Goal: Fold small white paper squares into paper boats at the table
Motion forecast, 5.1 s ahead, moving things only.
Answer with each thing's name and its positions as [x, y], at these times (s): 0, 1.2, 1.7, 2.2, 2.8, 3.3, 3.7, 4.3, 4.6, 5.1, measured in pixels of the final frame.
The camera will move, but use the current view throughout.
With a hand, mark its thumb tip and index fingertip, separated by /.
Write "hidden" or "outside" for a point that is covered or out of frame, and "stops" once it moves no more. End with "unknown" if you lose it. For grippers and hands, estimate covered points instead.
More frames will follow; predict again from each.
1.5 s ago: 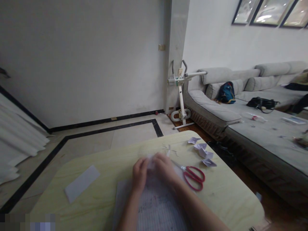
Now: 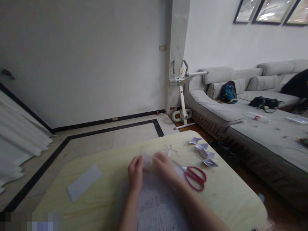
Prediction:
small white folded paper: [147, 160] [143, 164] [143, 165] [146, 160] [151, 154] [151, 161] [150, 162] [152, 160] [149, 163] [151, 164]
left hand: [144, 157]/[145, 158] [133, 158]/[138, 154] [133, 158]/[138, 154] [132, 158]/[136, 155] [148, 158]/[149, 159] [148, 159]/[149, 163] [148, 158]/[149, 161] [150, 159]/[151, 162] [146, 158]/[147, 164] [147, 158]/[149, 164]
right hand: [154, 159]/[154, 162] [149, 164]/[148, 167] [149, 165]/[147, 168] [152, 162]/[153, 165] [154, 157]/[156, 160] [154, 158]/[154, 162] [152, 160]/[155, 165] [155, 157]/[155, 159] [153, 161]/[152, 157] [155, 159]/[154, 159]

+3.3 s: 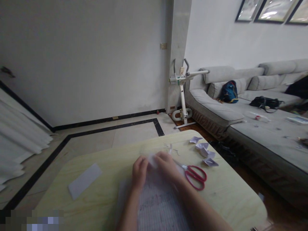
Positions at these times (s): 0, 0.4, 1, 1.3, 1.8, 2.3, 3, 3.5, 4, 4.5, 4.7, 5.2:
left hand: [149, 158]/[150, 163] [148, 157]/[149, 160] [151, 158]/[152, 162] [147, 157]/[148, 163] [148, 158]/[150, 163] [147, 158]/[149, 161] [149, 157]/[152, 161] [151, 157]/[153, 154] [155, 159]/[154, 153] [157, 161]/[155, 154] [155, 160]/[154, 157] [155, 160]/[155, 159]
right hand: [155, 157]/[155, 162] [153, 159]/[155, 164] [156, 157]/[156, 159] [154, 160]/[153, 156] [156, 158]/[155, 159] [155, 159]/[154, 158] [153, 162]/[152, 162] [158, 157]/[156, 156] [155, 157]/[152, 159] [157, 155]/[155, 158] stops

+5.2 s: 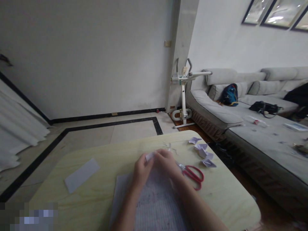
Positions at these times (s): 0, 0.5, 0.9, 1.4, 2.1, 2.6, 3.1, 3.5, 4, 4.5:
left hand: [154, 158]/[153, 157] [153, 157]/[154, 157] [153, 157]/[154, 157] [154, 157]/[154, 156] [153, 156]/[155, 157] [153, 157]/[154, 157] [153, 158]/[154, 158] [154, 158]/[155, 159] [155, 159]/[155, 164] [154, 157]/[153, 163]

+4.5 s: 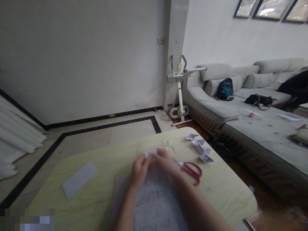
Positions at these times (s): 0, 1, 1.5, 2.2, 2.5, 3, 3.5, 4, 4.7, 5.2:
left hand: [151, 157]/[151, 163] [151, 158]/[151, 167] [152, 158]/[150, 165] [151, 158]/[152, 150] [150, 157]/[152, 151] [151, 156]/[152, 151] [150, 156]/[150, 151] [150, 155]/[151, 154] stops
right hand: [152, 154]/[154, 159] [157, 152]/[158, 157] [158, 150]/[158, 156] [154, 152]/[154, 159] stops

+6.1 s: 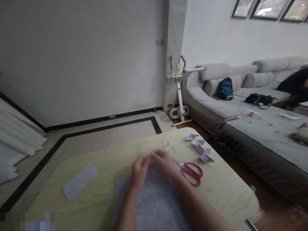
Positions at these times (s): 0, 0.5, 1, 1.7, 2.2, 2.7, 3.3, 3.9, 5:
small white folded paper: [151, 155] [151, 159] [151, 159] [153, 156] [153, 155] [153, 155] [153, 158] [154, 161] [151, 154]
left hand: [151, 158]/[152, 156] [150, 158]/[152, 159] [151, 158]/[152, 160] [150, 158]/[151, 159] [149, 159]/[151, 157] [150, 159]/[152, 160] [151, 159]/[150, 166] [152, 160]/[151, 167] [149, 156]/[151, 153]

